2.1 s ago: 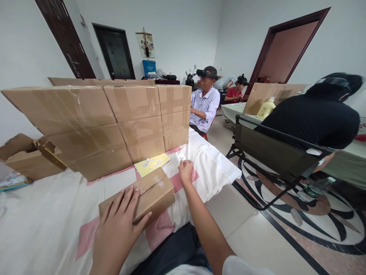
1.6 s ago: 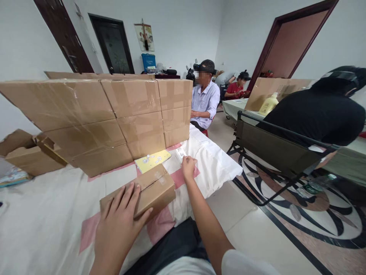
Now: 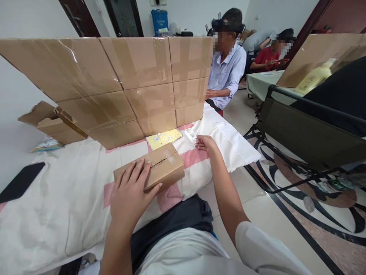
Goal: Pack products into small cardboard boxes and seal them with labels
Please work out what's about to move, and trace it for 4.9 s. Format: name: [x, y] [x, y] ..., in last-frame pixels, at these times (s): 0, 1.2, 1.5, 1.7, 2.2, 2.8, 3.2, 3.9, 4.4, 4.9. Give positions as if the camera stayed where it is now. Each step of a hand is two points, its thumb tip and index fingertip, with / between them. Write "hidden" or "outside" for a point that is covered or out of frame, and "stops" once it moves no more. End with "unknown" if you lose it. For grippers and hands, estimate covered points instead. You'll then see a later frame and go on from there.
right hand: [196, 137]/[199, 139] [197, 139]/[201, 141] [197, 139]/[202, 143] [197, 140]/[202, 143] [197, 141]/[202, 143] [196, 140]/[201, 143] [196, 140]/[202, 143] stops

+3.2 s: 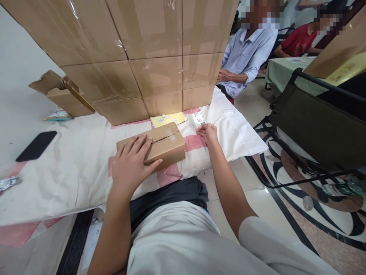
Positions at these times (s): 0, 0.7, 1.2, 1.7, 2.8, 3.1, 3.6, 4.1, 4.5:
small cardboard box: [153, 147] [153, 148] [152, 148] [152, 148] [142, 141] [142, 141] [142, 141] [145, 149] [146, 149]
piece of clear tape: hidden hidden hidden hidden hidden [143, 164] [75, 169] [119, 153] [122, 150]
left hand: [158, 157]/[151, 139] [157, 157]/[151, 138] [157, 158]/[152, 138] [158, 158]/[152, 139] [150, 158]/[154, 159] [135, 163]/[137, 166] [66, 171]/[65, 176] [123, 159]/[116, 157] [127, 155]/[120, 151]
right hand: [201, 124]/[206, 128] [201, 123]/[207, 129] [202, 125]/[208, 129] [200, 125]/[207, 131] [152, 170]/[157, 179] [143, 164]/[150, 173] [151, 147]/[156, 152] [145, 144]/[144, 136] [146, 144]/[144, 136]

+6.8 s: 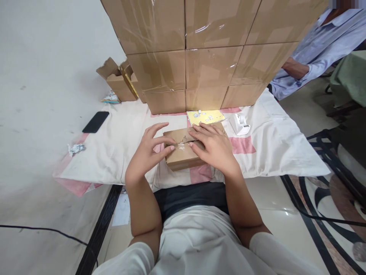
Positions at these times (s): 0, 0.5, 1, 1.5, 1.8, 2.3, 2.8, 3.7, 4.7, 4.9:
small white label: hidden hidden hidden hidden hidden [209, 113] [208, 111] [207, 109] [201, 110] [200, 110]
left hand: [174, 146]/[175, 143] [169, 144]/[174, 138] [173, 147]/[172, 137] [176, 154]/[172, 136] [178, 163]/[179, 151] [165, 138]/[170, 134] [172, 113]/[179, 114] [171, 115]/[175, 117] [178, 122]/[180, 123] [178, 121]/[180, 123]

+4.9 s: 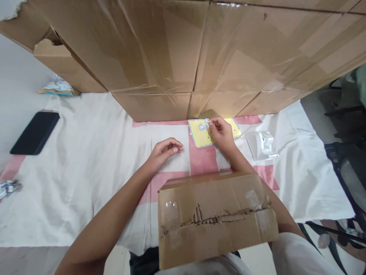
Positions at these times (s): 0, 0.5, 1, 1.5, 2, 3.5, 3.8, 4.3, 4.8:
small white label: [210, 123] [209, 120] [203, 127] [192, 119] [192, 120] [199, 126] [199, 124] [202, 125] [204, 128]
left hand: [178, 149]/[181, 148] [179, 148]/[181, 148] [207, 124]/[201, 127] [196, 118]/[193, 124] [196, 119]/[193, 125] [202, 125]/[199, 126] [201, 123]/[199, 125] [205, 127]/[200, 121] [206, 130]/[204, 127]
right hand: [209, 123]/[208, 124] [209, 122]/[208, 114] [205, 128]/[204, 113] [211, 120]/[208, 116] [209, 120]/[205, 119] [215, 116]/[213, 113] [219, 115]/[215, 115] [207, 125]/[203, 125] [208, 128]/[207, 131]

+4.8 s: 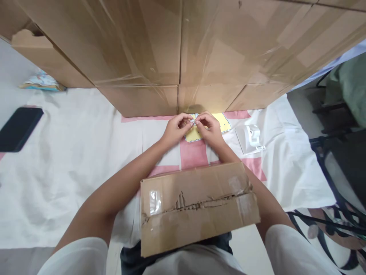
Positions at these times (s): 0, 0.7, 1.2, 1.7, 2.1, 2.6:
left hand: [195, 123]/[193, 121] [195, 125]/[192, 130] [187, 117]/[190, 126] [186, 118]/[189, 126] [189, 120]/[191, 126] [191, 121]/[191, 127]
right hand: [195, 121]/[196, 124] [194, 123]/[195, 125] [241, 136]/[240, 143] [242, 146]/[237, 151] [244, 148]/[237, 151] [253, 148]/[245, 154]

